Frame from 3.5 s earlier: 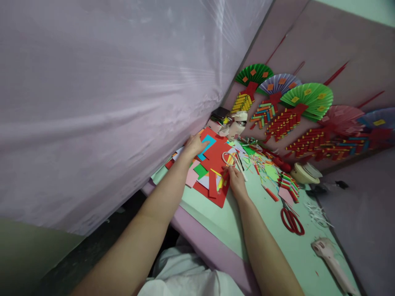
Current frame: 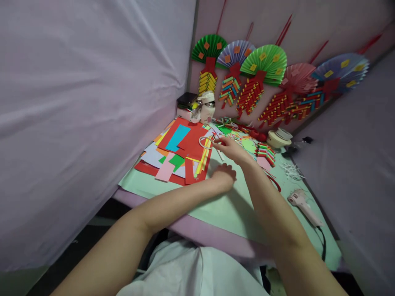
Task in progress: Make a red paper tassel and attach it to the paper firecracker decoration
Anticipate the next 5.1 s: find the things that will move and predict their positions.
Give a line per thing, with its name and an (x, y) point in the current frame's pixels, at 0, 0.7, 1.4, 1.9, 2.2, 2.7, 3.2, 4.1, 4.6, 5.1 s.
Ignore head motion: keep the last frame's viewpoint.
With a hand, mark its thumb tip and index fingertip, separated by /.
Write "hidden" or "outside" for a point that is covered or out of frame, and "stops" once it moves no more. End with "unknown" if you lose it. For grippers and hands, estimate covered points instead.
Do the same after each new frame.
red paper tassel: (215, 141) (247, 168) (250, 166) (243, 159) (243, 159) (250, 165) stops
pink hot glue gun: (303, 205) (303, 205) (303, 205) (303, 205) (303, 200) (285, 190) (268, 186) stops
left hand: (234, 177)/(232, 174) (235, 175)/(237, 173) (252, 166)/(252, 166) (244, 161)/(243, 162) (244, 161)/(242, 162) (250, 170)/(248, 170) stops
right hand: (213, 144)/(214, 144) (244, 175)/(247, 168) (253, 167)/(247, 169) (294, 192)/(298, 189) (297, 204)/(306, 202) (284, 192)/(276, 193) (266, 189)/(258, 190) stops

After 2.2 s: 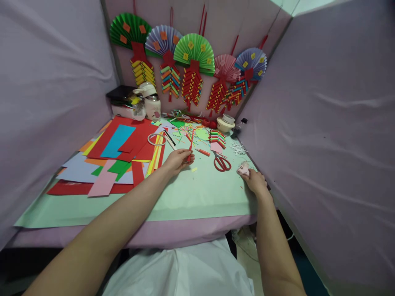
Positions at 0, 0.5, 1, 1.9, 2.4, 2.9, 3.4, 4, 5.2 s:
red paper tassel: (191, 150) (198, 154) stops
pink hot glue gun: (246, 171) (226, 168) (213, 169) stops
left hand: (192, 152)/(191, 153) (199, 159)/(198, 159) (200, 159)/(198, 160) (198, 160)/(198, 161) (199, 160)/(198, 161) (199, 159)/(198, 161) stops
right hand: (243, 175)/(248, 172) (224, 170)/(222, 173) (211, 172)/(208, 175) stops

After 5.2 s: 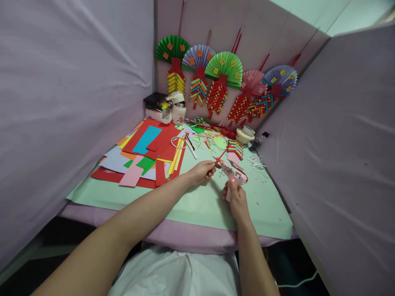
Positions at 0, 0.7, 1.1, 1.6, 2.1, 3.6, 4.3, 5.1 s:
red paper tassel: (217, 162) (217, 163) (216, 161) (217, 162) (202, 148) (208, 154) (209, 154) (216, 160)
pink hot glue gun: (233, 176) (234, 177) (233, 178) (233, 178) hidden (263, 190) stops
small yellow paper strip: hidden hidden hidden hidden (212, 177) (212, 177) (214, 178) (218, 160)
left hand: (217, 164)/(218, 167) (219, 164)/(214, 167) (216, 164)/(213, 166) (217, 164)/(214, 166) (202, 151)/(201, 152) (207, 156)/(207, 157) (209, 156)/(207, 157) (215, 162)/(213, 163)

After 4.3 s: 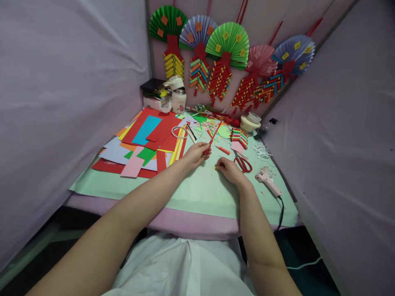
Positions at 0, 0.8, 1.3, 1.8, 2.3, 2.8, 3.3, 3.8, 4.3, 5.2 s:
red paper tassel: (210, 143) (219, 149) (219, 150) (221, 150) stops
small yellow paper strip: (216, 168) (220, 149) (220, 149) (220, 150) stops
left hand: (211, 145)/(209, 147) (217, 151)/(215, 152) (218, 153)/(217, 153) (219, 154)/(218, 154) (220, 153)/(218, 154) (220, 154)/(218, 154) (221, 153)/(218, 153) (221, 153)/(218, 156) (222, 156)/(221, 155) (222, 154)/(222, 159)
right hand: (217, 167)/(218, 167) (222, 150)/(229, 149) stops

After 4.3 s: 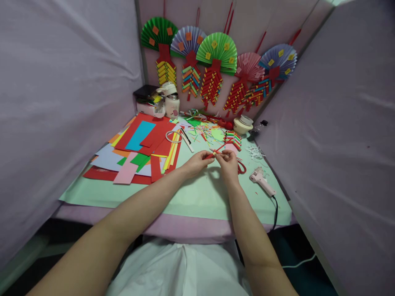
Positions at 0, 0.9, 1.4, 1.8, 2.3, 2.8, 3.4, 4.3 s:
left hand: (216, 159)/(215, 158) (215, 157)/(216, 162) (215, 155)/(216, 162) (214, 156)/(212, 164) (214, 158)/(209, 166) (217, 159)/(217, 157) stops

